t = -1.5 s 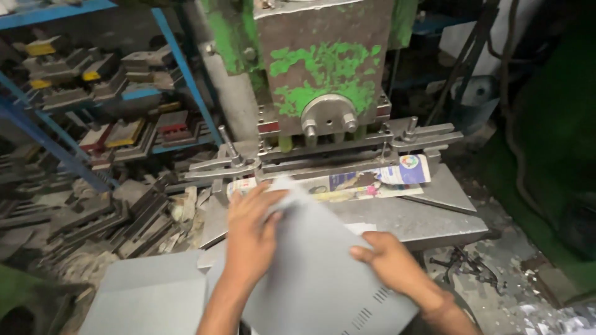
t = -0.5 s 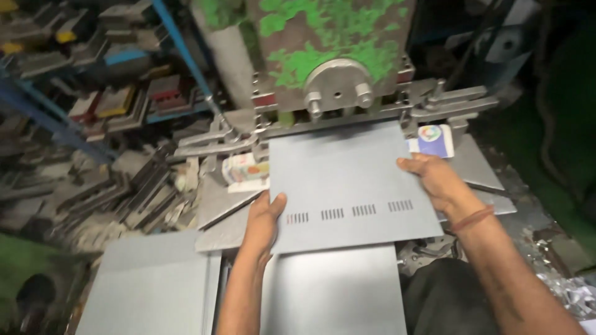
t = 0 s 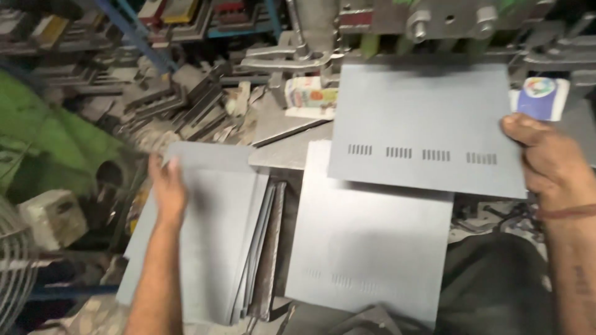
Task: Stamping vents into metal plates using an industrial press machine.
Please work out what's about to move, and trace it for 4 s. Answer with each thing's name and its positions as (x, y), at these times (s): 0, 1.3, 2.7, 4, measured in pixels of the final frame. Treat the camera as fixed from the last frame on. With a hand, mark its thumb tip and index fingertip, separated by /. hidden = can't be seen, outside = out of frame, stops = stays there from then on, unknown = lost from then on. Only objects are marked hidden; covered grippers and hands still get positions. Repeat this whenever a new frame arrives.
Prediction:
grey metal plate: (424, 128) hidden (378, 211) hidden
grey metal plate: (196, 244) (392, 220) (400, 134) (382, 166)
left hand: (179, 171)/(160, 158) (335, 215)/(310, 176) (335, 94)/(339, 99) (308, 163)/(290, 134)
right hand: (511, 123)/(504, 123) (449, 239)/(443, 220) (477, 104)/(473, 103) (461, 162)/(448, 168)

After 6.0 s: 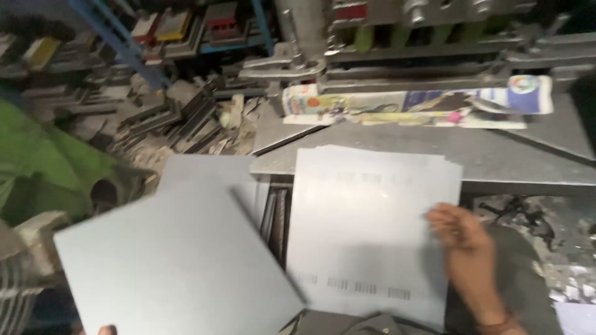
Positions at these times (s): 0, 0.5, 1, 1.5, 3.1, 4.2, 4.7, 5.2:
grey metal plate: (177, 270) (412, 142) (411, 125) (412, 116) (404, 130) (373, 224) stops
grey metal plate: hidden (213, 186) (213, 186) (213, 186) (213, 186) hidden hidden (222, 242)
left hand: (118, 304)/(117, 303) (337, 130)/(340, 122) (348, 97)/(347, 92) (344, 105)/(341, 99) (346, 120)/(346, 114) unknown
right hand: (434, 230)/(435, 208) (487, 147)/(479, 150) (482, 103)/(478, 108) (484, 117)/(489, 123) (483, 103)/(475, 105) (439, 228)/(449, 204) (439, 236)/(448, 212) (420, 242)/(415, 233)

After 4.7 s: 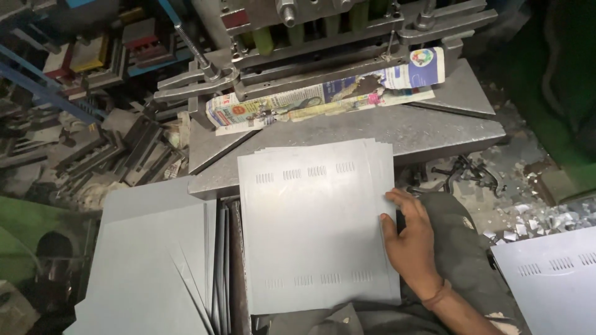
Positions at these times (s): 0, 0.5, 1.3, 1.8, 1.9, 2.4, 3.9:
grey metal plate: hidden (180, 267) (350, 111) (345, 122) (342, 121) (346, 118) (341, 125)
right hand: (384, 220)/(388, 197) (368, 230)/(363, 222) (416, 102)/(410, 108) (406, 102)/(403, 107) (411, 104)/(409, 108) (407, 100)/(403, 103) (404, 89)/(398, 94)

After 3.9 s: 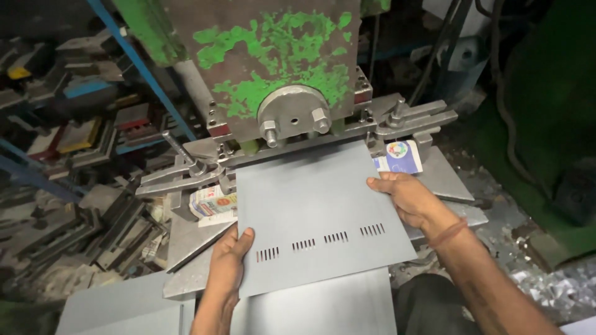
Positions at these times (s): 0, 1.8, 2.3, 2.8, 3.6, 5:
grey metal plate: (317, 216) (292, 322) (305, 308) stops
grey metal plate: hidden hidden hidden (285, 289) (324, 212) (284, 298)
right hand: (373, 184)/(368, 188) (343, 295)/(345, 284) (369, 300)/(375, 273) (404, 271)/(382, 281) (376, 195)/(371, 196) (372, 270)/(379, 223)

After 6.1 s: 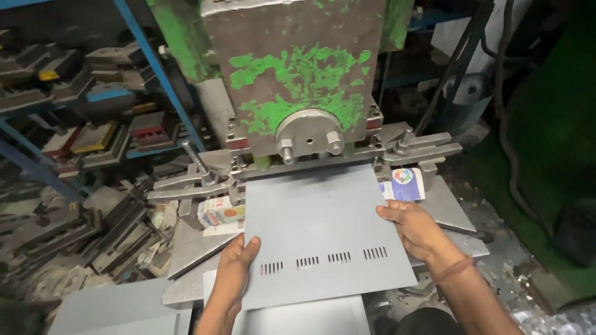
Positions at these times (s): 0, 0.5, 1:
grey metal plate: (321, 233) (320, 232) (356, 229)
left hand: (256, 243)/(263, 232) (256, 238)/(256, 229) outside
right hand: (383, 211)/(376, 211) (375, 200)/(372, 199) (417, 273)/(414, 271)

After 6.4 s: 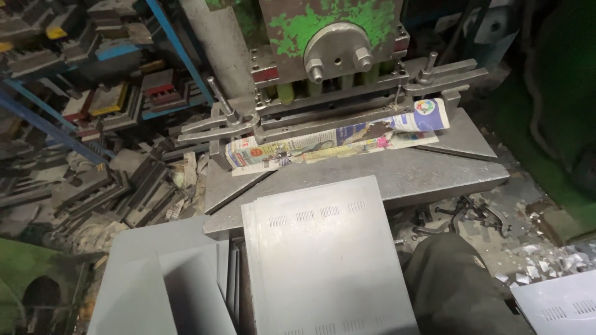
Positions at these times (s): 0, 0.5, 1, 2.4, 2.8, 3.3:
grey metal plate: hidden hidden (288, 241) (356, 164) (346, 190) (340, 224)

